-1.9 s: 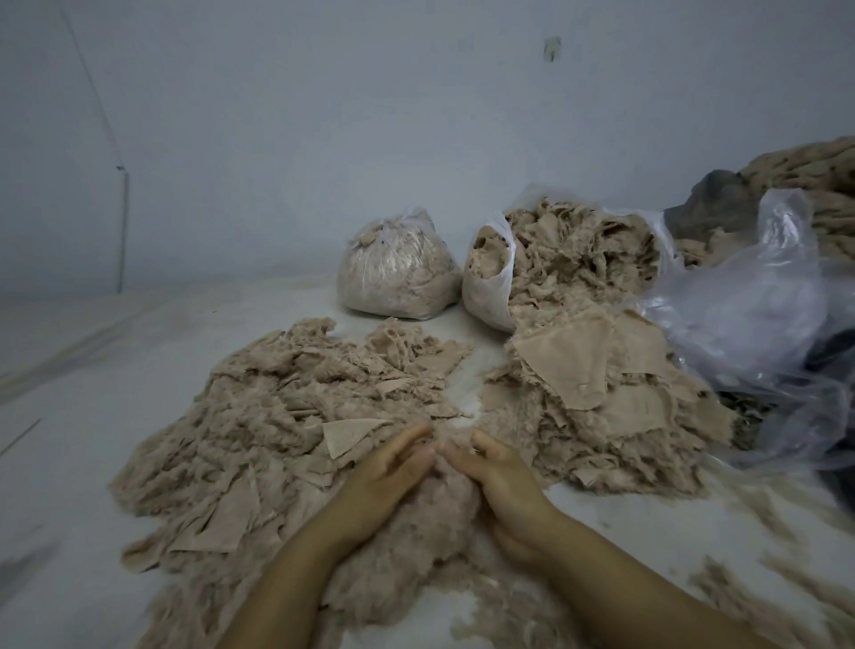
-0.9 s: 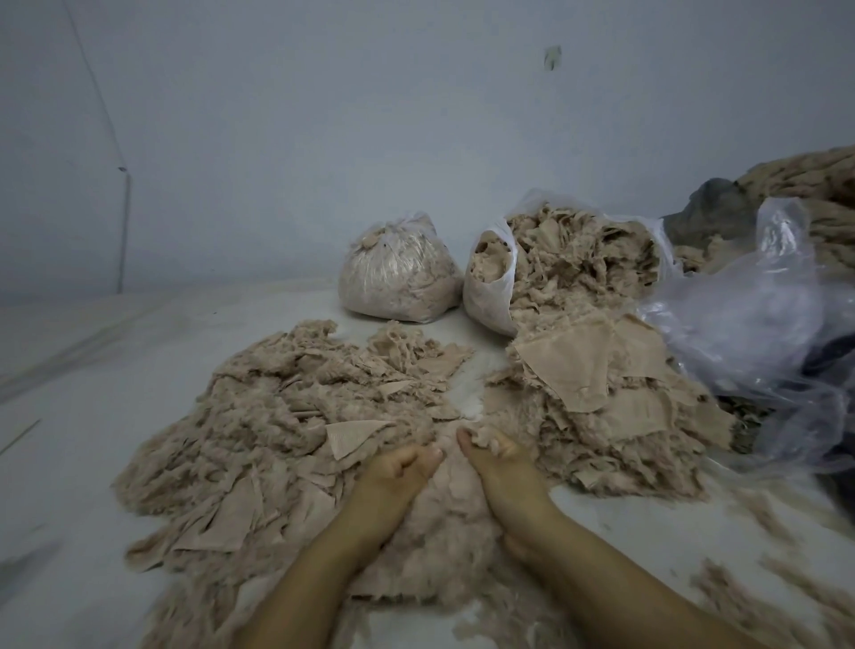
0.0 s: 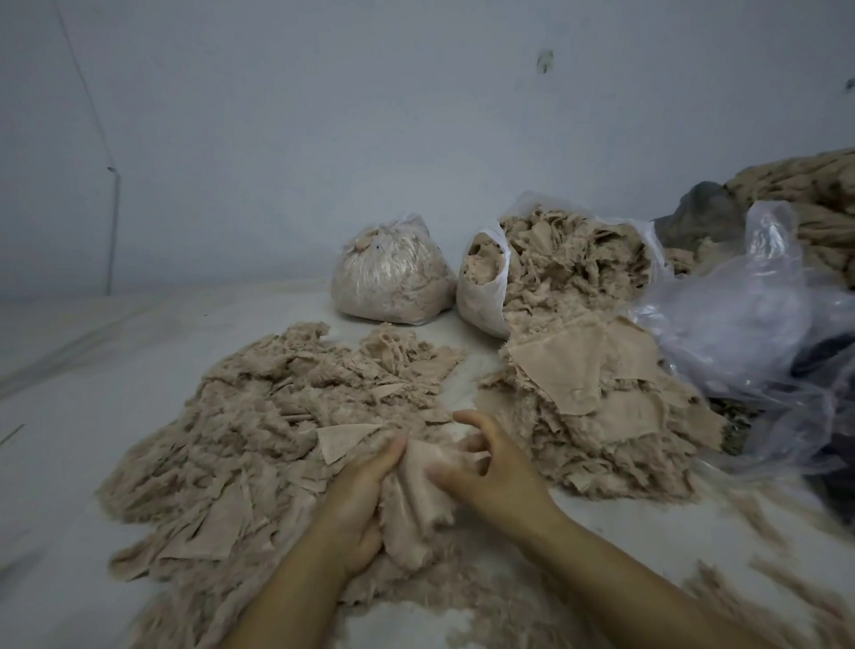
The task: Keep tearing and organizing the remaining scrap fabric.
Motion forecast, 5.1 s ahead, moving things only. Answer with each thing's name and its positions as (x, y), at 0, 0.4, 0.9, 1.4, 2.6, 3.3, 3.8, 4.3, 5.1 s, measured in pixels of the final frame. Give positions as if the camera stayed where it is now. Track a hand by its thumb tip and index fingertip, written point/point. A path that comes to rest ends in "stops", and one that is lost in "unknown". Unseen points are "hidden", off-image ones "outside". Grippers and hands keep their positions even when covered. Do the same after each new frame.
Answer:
beige furry fabric scrap: (421, 498) (422, 502) (465, 396) (534, 362) stops
beige furry fabric scrap: hidden hidden hidden (394, 522) (471, 453) (398, 470) (428, 471) (450, 485) (458, 428)
left hand: (412, 436)/(439, 446) (412, 435)/(424, 447) (402, 447)/(406, 435) (387, 452)/(393, 465) (406, 478)/(412, 481) (361, 442)/(379, 437) (377, 410)/(398, 450) (395, 425)/(396, 451) (420, 467)/(424, 481)
right hand: (428, 461)/(440, 425) (435, 446)/(441, 465) (489, 355)/(484, 367) (389, 495)/(438, 515) (499, 403)/(489, 412) (409, 527)/(402, 519) (427, 447)/(441, 429) (451, 438)/(458, 443) (491, 394)/(485, 396)

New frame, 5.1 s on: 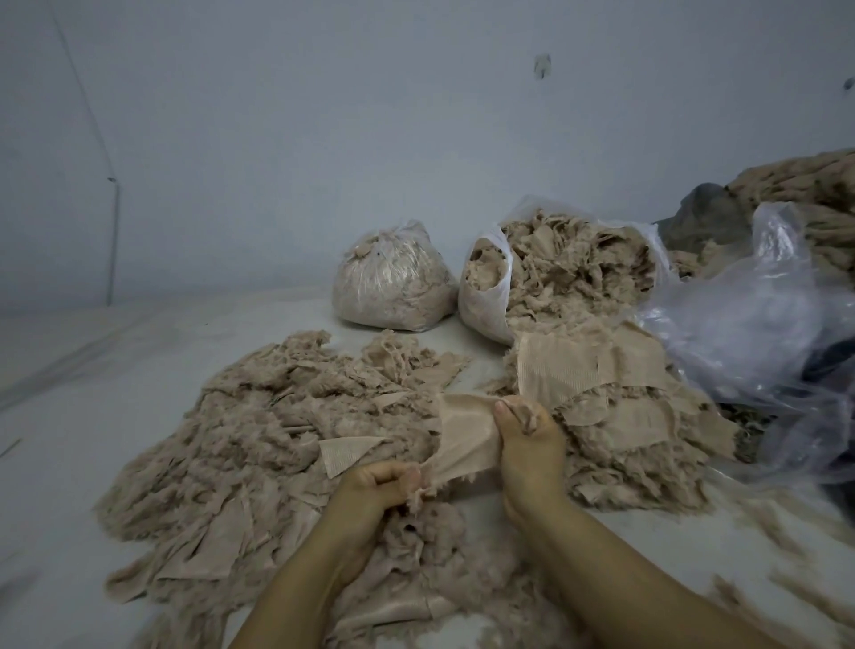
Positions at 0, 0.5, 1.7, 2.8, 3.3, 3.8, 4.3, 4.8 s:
beige furry fabric scrap: (464, 439) (558, 352) (593, 345) (593, 345) (593, 345) (593, 345) (593, 345) hidden
beige furry fabric scrap: hidden hidden (404, 505) (413, 519) (422, 503) (453, 460) (450, 439) (552, 334)
left hand: (425, 479)/(430, 494) (419, 480)/(416, 512) (389, 446)/(391, 449) (386, 435)/(385, 454) (335, 429)/(340, 452) (404, 463)/(380, 497) (435, 460)/(424, 476) (419, 474)/(411, 480)
right hand: (496, 402)/(490, 405) (579, 297)/(604, 286) (421, 477)/(445, 498) (401, 472)/(443, 488) (421, 431)/(434, 456) (484, 382)/(471, 406) (459, 362)/(448, 366) (551, 296)/(569, 288)

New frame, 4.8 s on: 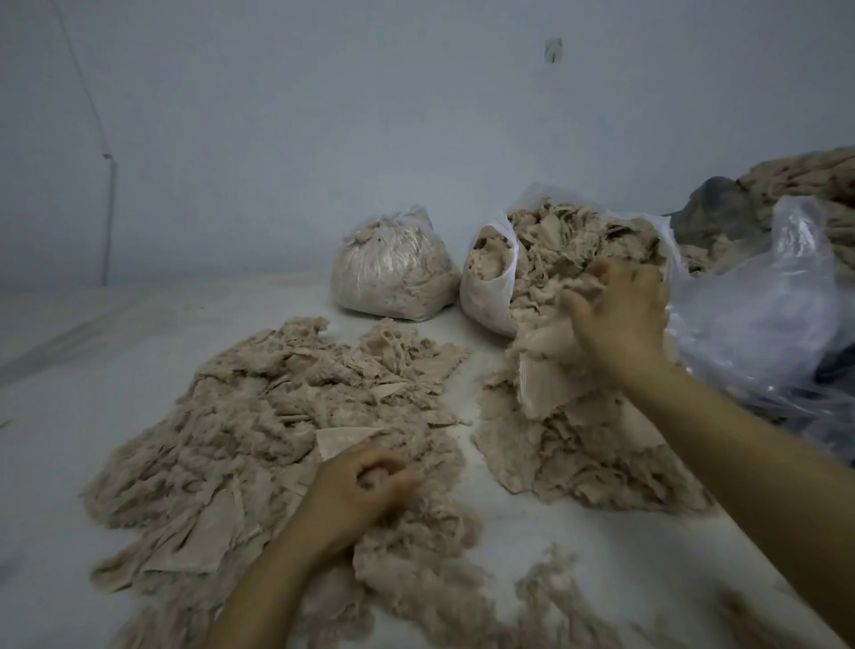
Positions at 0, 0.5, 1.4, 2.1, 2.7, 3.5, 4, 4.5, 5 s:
beige furry fabric scrap: (558, 328) (578, 338) (578, 338) (578, 338) (578, 338) (578, 338) (578, 338) (578, 338) hidden
beige furry fabric scrap: hidden (424, 485) (420, 483) (432, 467) (457, 465) (509, 460) (453, 500) (508, 488) (542, 356)
left hand: (416, 471)/(408, 476) (460, 504)/(454, 461) (412, 442)/(423, 453) (422, 445)/(424, 457) (427, 478)/(430, 499) (399, 476)/(381, 507) (421, 439)/(430, 469) (442, 442)/(435, 431) (410, 438)/(401, 471)
right hand: (560, 288)/(579, 280) (422, 465)/(465, 489) (438, 445)/(458, 424) (465, 472)/(431, 439) (463, 416)/(452, 424) (507, 398)/(500, 423) (458, 449)/(460, 462) (458, 433)/(480, 465) (541, 290)/(541, 321)

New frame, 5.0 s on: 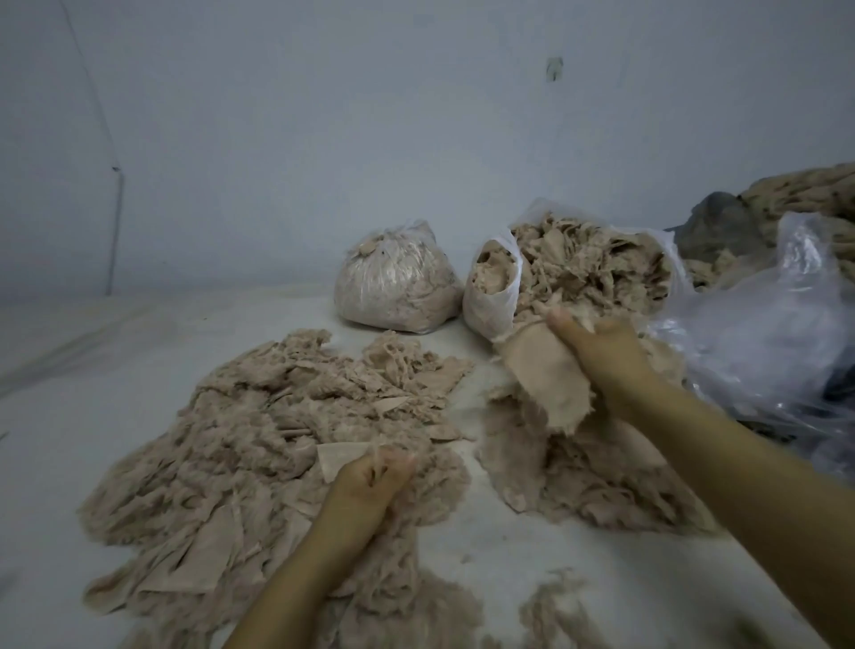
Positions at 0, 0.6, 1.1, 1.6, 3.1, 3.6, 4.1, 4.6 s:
beige furry fabric scrap: (548, 372) (592, 355) stops
beige furry fabric scrap: hidden (427, 530) (465, 500) (450, 482) (443, 495) (446, 497) (458, 489) (460, 454)
left hand: (414, 455)/(405, 489) (422, 486)/(417, 495) (414, 533)/(408, 537) (403, 449)/(417, 458) (433, 491)/(455, 477) (425, 470)/(431, 471) (412, 449)/(422, 479) (470, 491)/(460, 529)
right hand: (547, 306)/(547, 337) (428, 511)/(450, 517) (526, 416)/(513, 431) (476, 428)/(468, 431) (481, 452)/(473, 462) (464, 444)/(464, 469) (473, 432)/(472, 424) (495, 417)/(483, 415)

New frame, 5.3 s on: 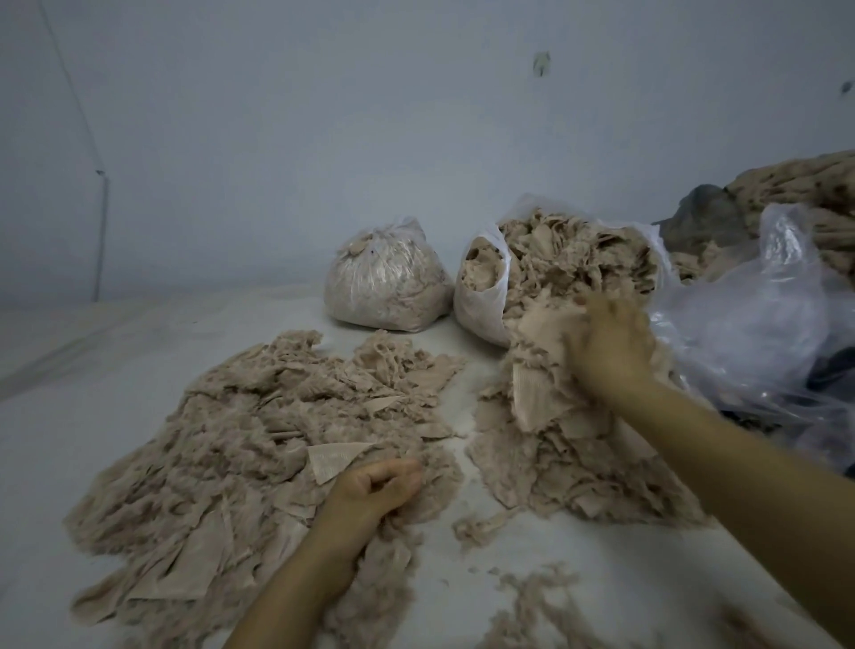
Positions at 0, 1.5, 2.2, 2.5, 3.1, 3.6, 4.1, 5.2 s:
beige furry fabric scrap: hidden (442, 564) (459, 588) (438, 501) (438, 497) (460, 467) (569, 331) (569, 331)
triangular beige fabric scrap: (331, 458) (331, 458) (331, 458) (331, 458) (331, 458) (331, 458) (331, 458) (436, 554)
left hand: (424, 482)/(427, 467) (410, 464)/(411, 487) (381, 454)/(382, 475) (442, 473)/(449, 465) (427, 463)/(446, 472) (423, 476)/(429, 496) (403, 460)/(403, 460) (431, 481)/(433, 487)
right hand: (572, 331)/(584, 303) (422, 496)/(419, 512) (416, 530)/(436, 537) (441, 441)/(450, 463) (438, 435)/(451, 467) (443, 408)/(456, 444) (485, 388)/(476, 377) (404, 532)/(394, 501)

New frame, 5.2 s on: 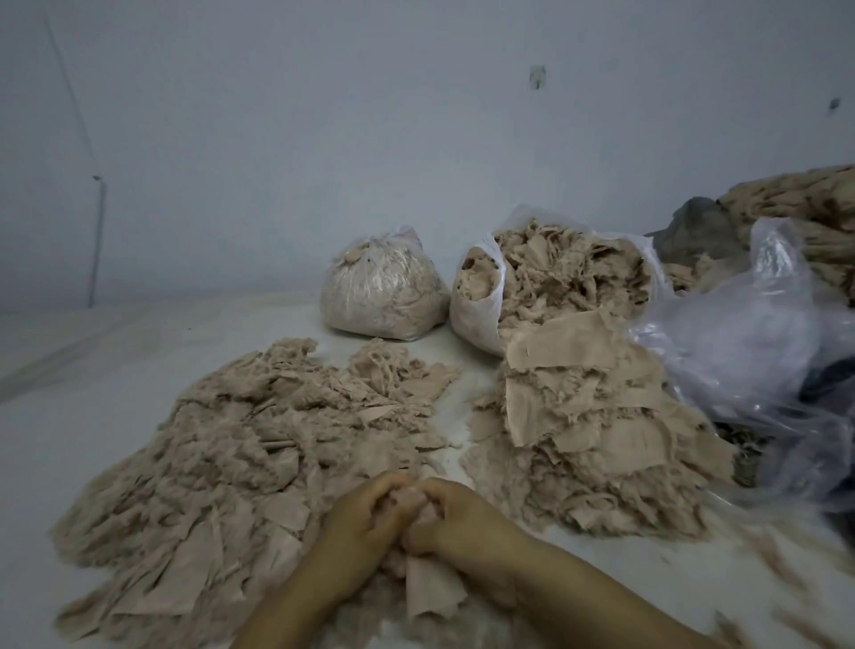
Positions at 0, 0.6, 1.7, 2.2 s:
triangular beige fabric scrap: (427, 569) (445, 499) (466, 488) (496, 481)
left hand: (423, 494)/(426, 500) (423, 493)/(411, 457) (368, 451)/(371, 468) (362, 450)/(375, 463)
right hand: (395, 546)/(386, 514) (444, 477)/(437, 471) (496, 421)/(485, 421) (478, 416)/(472, 439)

